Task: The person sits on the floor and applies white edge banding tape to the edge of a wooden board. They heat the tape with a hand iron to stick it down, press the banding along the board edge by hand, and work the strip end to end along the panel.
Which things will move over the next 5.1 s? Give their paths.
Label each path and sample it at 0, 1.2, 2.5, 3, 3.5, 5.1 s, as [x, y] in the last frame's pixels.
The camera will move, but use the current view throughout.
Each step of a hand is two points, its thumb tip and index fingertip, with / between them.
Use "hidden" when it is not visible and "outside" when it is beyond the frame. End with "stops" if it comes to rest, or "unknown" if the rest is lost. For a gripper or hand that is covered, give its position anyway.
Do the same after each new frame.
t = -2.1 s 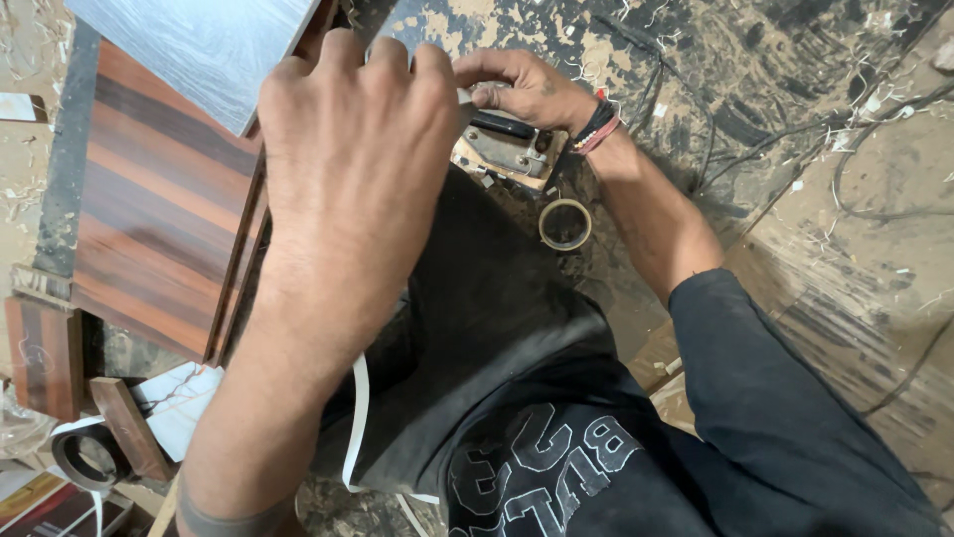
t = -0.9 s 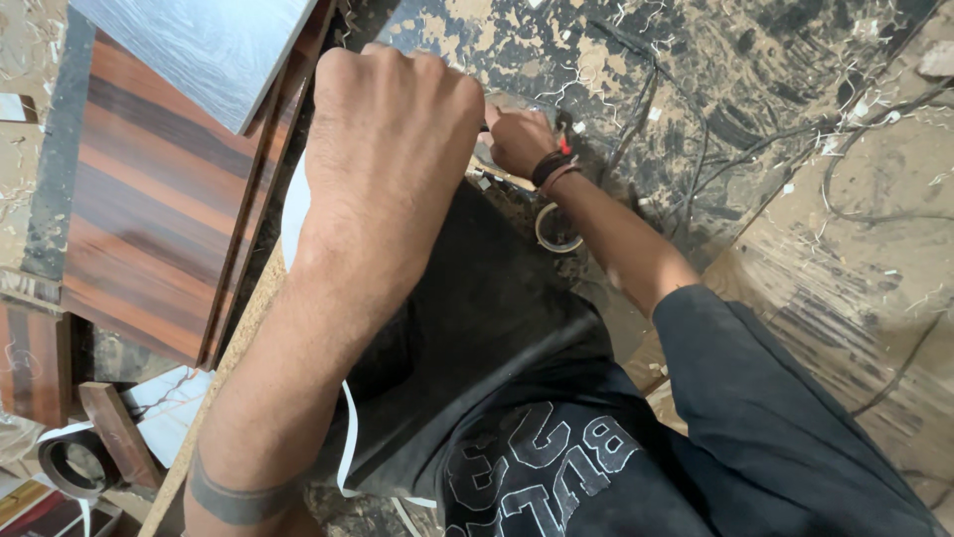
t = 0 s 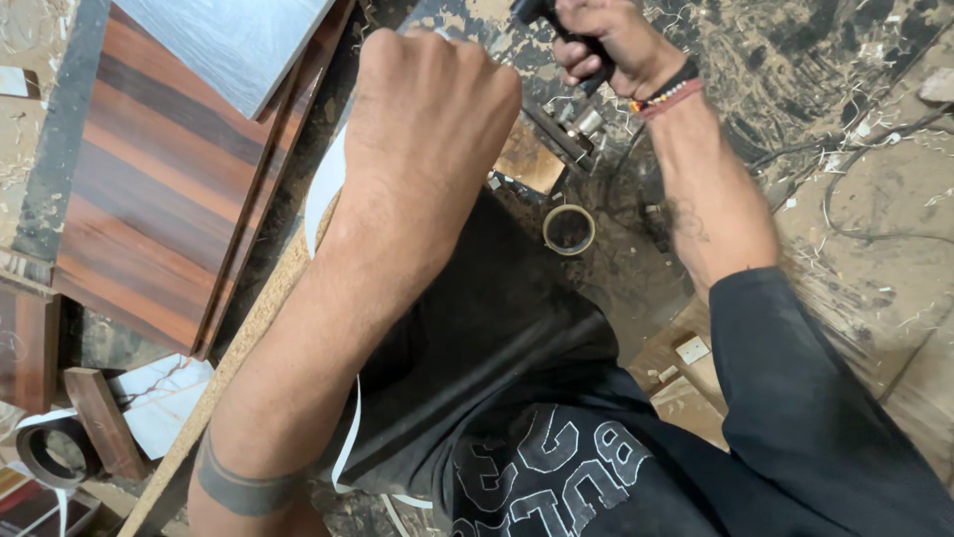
metal hand iron with black handle: [552, 92] [536, 111] hidden hidden [447, 115] [440, 114]
dark laminated board with raw chipboard edge: [256, 318] [250, 326] [287, 371] [160, 429] [173, 417] [177, 408]
white edge banding strip: [358, 395] [360, 401] [329, 403] [311, 391] [305, 413] [315, 392]
left hand: [453, 110]/[453, 129] [424, 93]/[429, 105] [368, 130]/[342, 89] [332, 153]/[217, 70] [353, 128]/[304, 63] [344, 131]/[323, 131]
right hand: [562, 11]/[571, 23] [540, 20]/[548, 33] unknown

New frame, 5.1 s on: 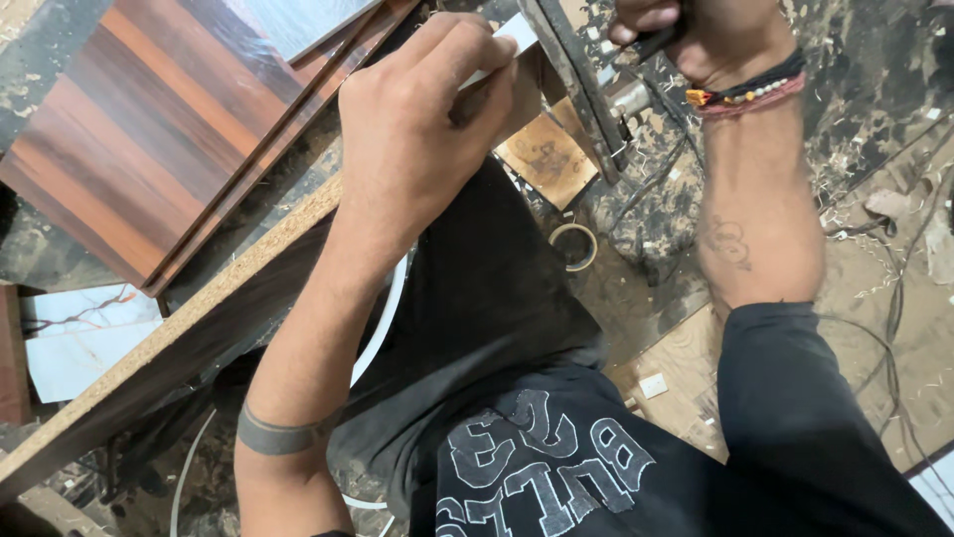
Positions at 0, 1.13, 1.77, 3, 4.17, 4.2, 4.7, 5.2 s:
metal hand iron with black handle: [593, 75] [581, 97] [589, 104] [588, 86] [577, 140] stops
dark laminated board with raw chipboard edge: [261, 280] [285, 258] [288, 270] [278, 285] [302, 267] [304, 262] [306, 260] [273, 278]
white edge banding strip: [394, 301] [403, 289] [402, 301] [405, 306] [417, 297] [419, 293] [419, 285] [401, 295]
left hand: [504, 65]/[494, 57] [514, 64]/[495, 60] [512, 80]/[505, 73] [509, 91]/[500, 89] [520, 90]/[509, 82] [518, 90]/[508, 84] [512, 85]/[500, 79] [511, 79]/[501, 75]
right hand: outside/[678, 0] [606, 19]/[614, 47] outside/[643, 42] outside/[653, 29] [547, 30]/[508, 37] [536, 33]/[496, 40] [515, 33]/[466, 46] outside/[456, 16]

